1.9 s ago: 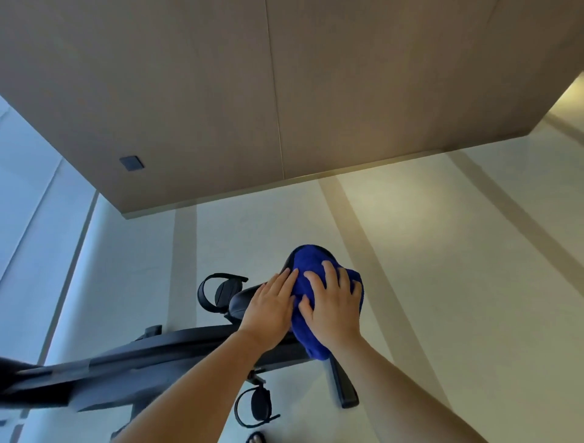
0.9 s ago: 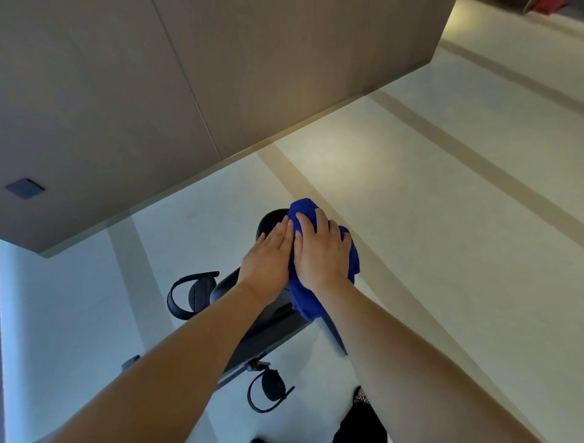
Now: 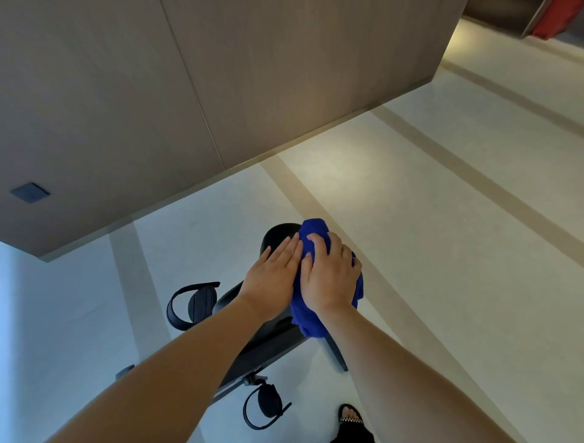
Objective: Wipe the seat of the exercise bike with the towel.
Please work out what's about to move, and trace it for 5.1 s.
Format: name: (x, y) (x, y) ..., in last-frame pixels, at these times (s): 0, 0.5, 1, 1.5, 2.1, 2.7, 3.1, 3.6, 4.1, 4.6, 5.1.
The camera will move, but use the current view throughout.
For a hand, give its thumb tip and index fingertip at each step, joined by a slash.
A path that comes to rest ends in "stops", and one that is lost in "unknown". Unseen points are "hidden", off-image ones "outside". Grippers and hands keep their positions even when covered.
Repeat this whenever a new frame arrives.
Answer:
blue towel: (324, 277) (327, 267) (305, 258) (303, 253) (313, 265) (322, 270) (330, 281) (316, 285) (300, 284) (272, 284) (288, 263)
left hand: (296, 272)/(300, 237) (298, 258)/(296, 236) (268, 254)/(264, 243) (278, 239)/(264, 215) (297, 268)/(279, 247) (325, 295)/(302, 279) (354, 304)/(313, 299) (316, 327)/(275, 311) (255, 309)/(222, 281) (236, 285)/(218, 252) (281, 251)/(264, 220)
right hand: (310, 255)/(315, 237) (308, 254)/(307, 233) (273, 243)/(265, 236) (282, 246)/(273, 216) (313, 265)/(279, 245) (349, 290)/(302, 272) (349, 285)/(310, 285) (313, 313)/(276, 313) (263, 297)/(232, 281) (249, 273)/(225, 260) (293, 238)/(276, 215)

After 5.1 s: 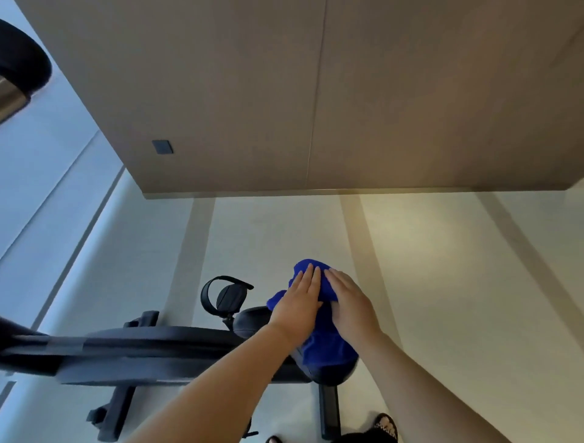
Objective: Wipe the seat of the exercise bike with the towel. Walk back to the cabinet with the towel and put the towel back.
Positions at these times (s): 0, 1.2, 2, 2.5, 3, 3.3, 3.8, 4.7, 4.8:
blue towel: (318, 312) outside outside outside hidden hidden hidden hidden hidden
left hand: (317, 298)/(316, 264) outside outside outside unknown
right hand: (333, 293)/(328, 265) outside outside outside unknown

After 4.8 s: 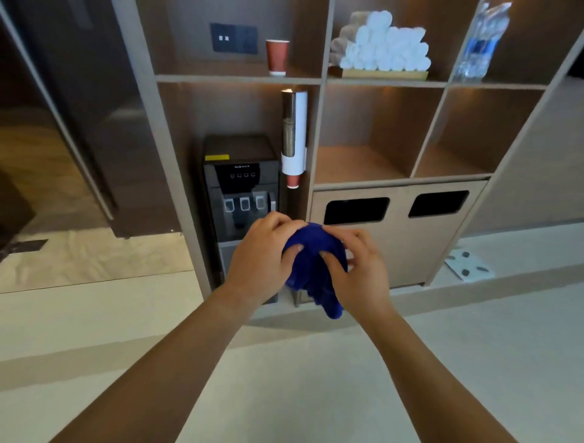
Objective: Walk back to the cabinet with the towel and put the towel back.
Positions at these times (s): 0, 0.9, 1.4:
blue towel: (315, 263) (241, 62) (212, 64)
left hand: (297, 242)/(304, 221) (228, 49)/(227, 36) (224, 68)/(222, 58)
right hand: (326, 251)/(324, 228) (245, 51)/(247, 36) (226, 67)/(220, 62)

